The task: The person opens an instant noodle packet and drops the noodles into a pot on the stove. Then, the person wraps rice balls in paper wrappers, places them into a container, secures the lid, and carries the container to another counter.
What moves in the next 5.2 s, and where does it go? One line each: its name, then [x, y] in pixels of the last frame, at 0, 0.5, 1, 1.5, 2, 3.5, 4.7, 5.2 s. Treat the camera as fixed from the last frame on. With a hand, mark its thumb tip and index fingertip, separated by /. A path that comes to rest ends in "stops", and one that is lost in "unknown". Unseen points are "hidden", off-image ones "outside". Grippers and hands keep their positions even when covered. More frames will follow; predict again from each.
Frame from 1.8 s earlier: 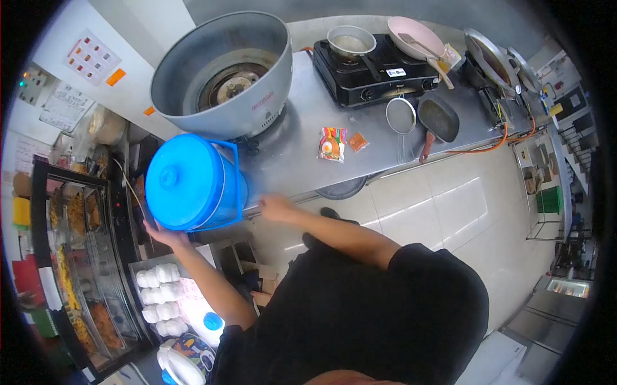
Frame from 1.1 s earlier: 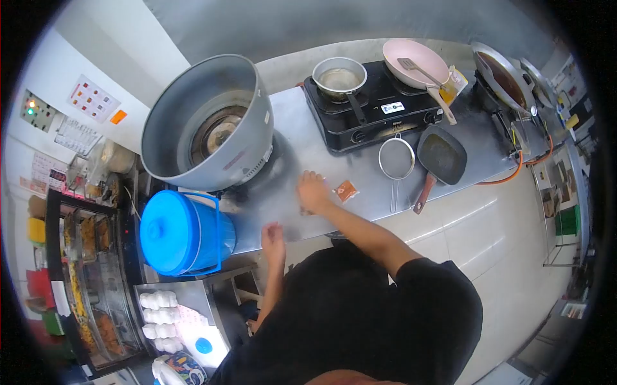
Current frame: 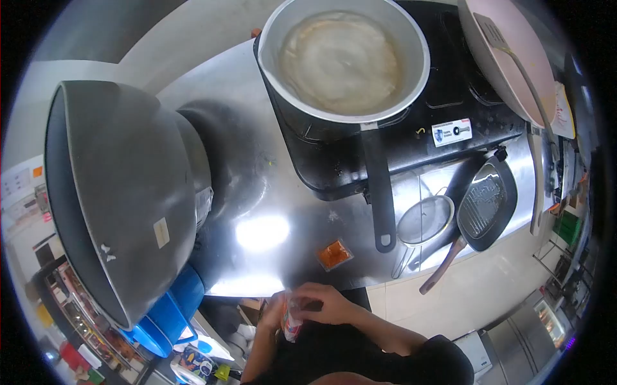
instant noodle packet: [291, 320] [284, 323] [280, 331] [294, 335] [296, 351] [290, 373] outside outside
left hand: [279, 290]/[293, 294] [271, 295]/[287, 296] [261, 305]/[283, 301] [282, 321]/[289, 305] [289, 335]/[290, 321] [277, 350]/[292, 344] [295, 384]/[295, 384] [293, 379]/[288, 378]
right hand: [297, 311]/[291, 299] [288, 312]/[282, 300] [292, 320]/[281, 310] [298, 325]/[293, 317] [302, 347]/[294, 335] [295, 371]/[293, 367] outside outside

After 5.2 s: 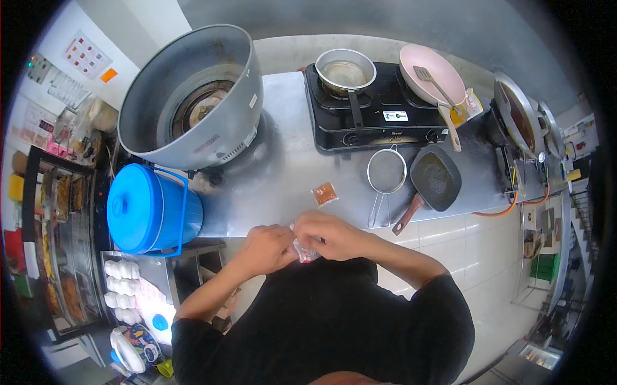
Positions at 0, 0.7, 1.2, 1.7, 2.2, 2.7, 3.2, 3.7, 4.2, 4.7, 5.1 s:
instant noodle packet: [304, 249] [294, 230] [299, 229] [306, 228] [293, 219] [282, 248] [288, 264] [282, 269] [285, 250] [279, 176] [316, 192]
silver foil seasoning sachet: hidden hidden hidden hidden hidden hidden hidden [295, 207] [297, 189] stops
yellow noodle block: hidden hidden hidden hidden hidden hidden hidden [283, 266] [287, 249] [282, 171] [303, 166]
left hand: [290, 248]/[286, 244] [281, 227]/[281, 229] [289, 231]/[289, 229] [290, 230]/[288, 229] [274, 217]/[274, 218] [278, 227]/[282, 226] [271, 231]/[289, 228] [249, 294]/[300, 243] [278, 284]/[296, 234] [287, 208]/[289, 155] [311, 179]/[313, 153]
right hand: [308, 242]/[308, 241] [303, 234]/[298, 225] [311, 231]/[310, 224] [314, 212]/[310, 200] [317, 218]/[287, 217] [295, 232]/[291, 232] [290, 255]/[284, 247] [301, 199]/[297, 198] [308, 203]/[303, 197] [292, 195]/[291, 186] [319, 179]/[319, 171]

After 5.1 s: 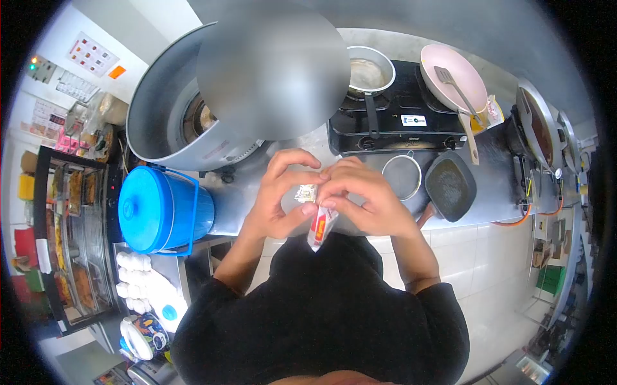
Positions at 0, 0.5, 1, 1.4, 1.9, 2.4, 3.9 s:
instant noodle packet: [321, 221] [342, 219] [347, 242] [330, 231] [328, 169] [334, 78] [356, 50]
yellow noodle block: [312, 189] [349, 194] [353, 221] [335, 211] [327, 148] hidden [382, 55]
left hand: [317, 208]/[321, 179] [332, 229]/[336, 204] [330, 253]/[336, 244] [324, 234]/[322, 225] [332, 214]/[335, 141] [340, 103]/[322, 53] [336, 63]/[339, 36]
right hand: [325, 208]/[325, 200] [347, 229]/[351, 216] [363, 253]/[367, 240] [364, 235]/[354, 220] [348, 170]/[332, 162] [355, 79]/[355, 72] [382, 49]/[382, 57]

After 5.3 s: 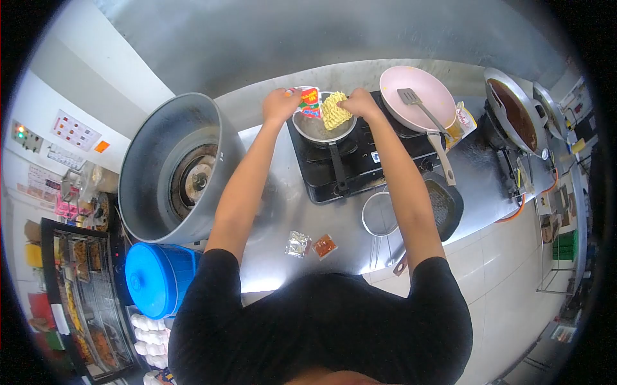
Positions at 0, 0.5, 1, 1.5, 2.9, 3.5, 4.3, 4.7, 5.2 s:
instant noodle packet: [308, 102] [320, 97] [306, 125] hidden [313, 223] [327, 217] stops
yellow noodle block: [335, 111] [322, 120] stops
round blue container lid: [148, 279] [148, 279] [148, 279] [148, 279] [148, 279] [148, 279] [145, 282] [120, 291] [254, 285]
left hand: [297, 90]/[288, 99] [319, 87]/[314, 84] [306, 105]/[300, 126] [244, 271]/[253, 281] [272, 245]/[266, 241] [255, 281]/[253, 278] [199, 354]/[198, 351] [183, 359]/[185, 356] [168, 342]/[169, 338]
right hand: [337, 103]/[349, 106] [343, 93]/[341, 90] [302, 139]/[308, 123] [268, 284]/[274, 280] [331, 226]/[335, 210] [313, 220]/[316, 205] [136, 293]/[129, 278] [110, 299]/[104, 289] [245, 283]/[246, 274]

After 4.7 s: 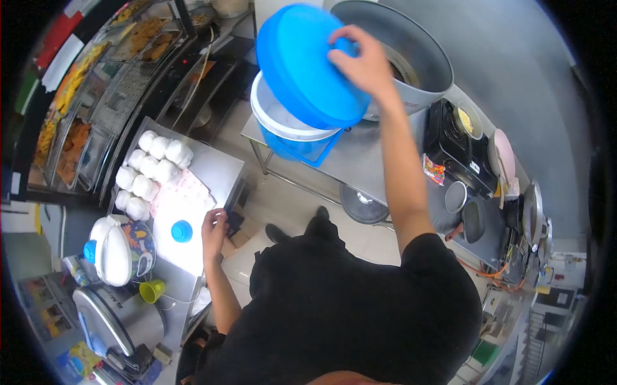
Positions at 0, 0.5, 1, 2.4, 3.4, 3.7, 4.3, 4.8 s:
round blue container lid: [310, 65] [379, 177] [370, 157] [351, 150] stops
small blue rice mold: [181, 231] [181, 231] [181, 231] [181, 231] [182, 231] [183, 238] [180, 251] [173, 250]
white paper-wrapped rice ball: hidden hidden hidden hidden hidden [302, 70] [169, 226] [165, 222]
left hand: [223, 213]/[224, 211] [218, 180]/[220, 176] [160, 173]/[157, 188] [211, 133]/[209, 129] [183, 221]/[163, 233] [184, 231]/[167, 241] [182, 247]/[164, 257] [170, 240]/[151, 248]
right hand: [331, 56]/[334, 42] [383, 169]/[386, 163] [371, 158]/[381, 149] [311, 125]/[299, 114] [302, 120]/[289, 108] [304, 75]/[290, 61] [170, 231]/[161, 224] [166, 208]/[155, 207]

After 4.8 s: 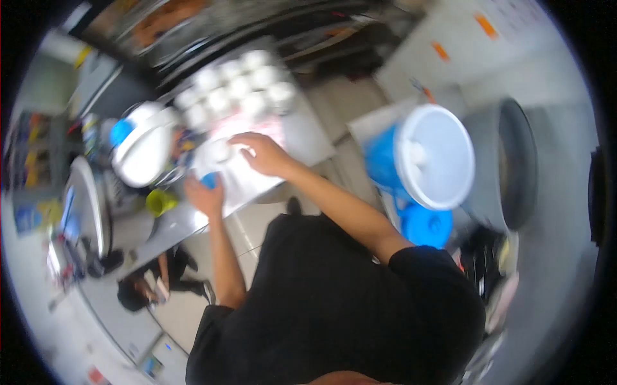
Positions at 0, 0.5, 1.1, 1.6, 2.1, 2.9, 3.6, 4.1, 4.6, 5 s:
white paper-wrapped rice ball: hidden hidden hidden [334, 128] [231, 174] [241, 167] [241, 167] hidden hidden hidden
white paper-wrapped rice ball: hidden hidden hidden hidden hidden [387, 165] [429, 150] [261, 155] [262, 147] [258, 150]
white paper-wrapped rice ball: hidden hidden hidden hidden hidden hidden hidden [403, 172] [410, 180] [373, 140]
left hand: [217, 174]/[192, 169] [235, 150]/[223, 133] [340, 151]/[340, 143] [244, 178]/[229, 171] [255, 202]/[245, 191] [316, 146]/[315, 137] [400, 159]/[385, 120] [269, 160]/[261, 149] [264, 150]/[263, 139] [260, 159]/[261, 137]
right hand: [243, 152]/[232, 143] [418, 135]/[415, 138] [398, 146]/[406, 127] [324, 158]/[332, 104] [232, 180]/[227, 161] [385, 169]/[388, 154] [430, 167]/[425, 141] [402, 184]/[402, 165] [415, 195]/[404, 172] [374, 156]/[375, 119]

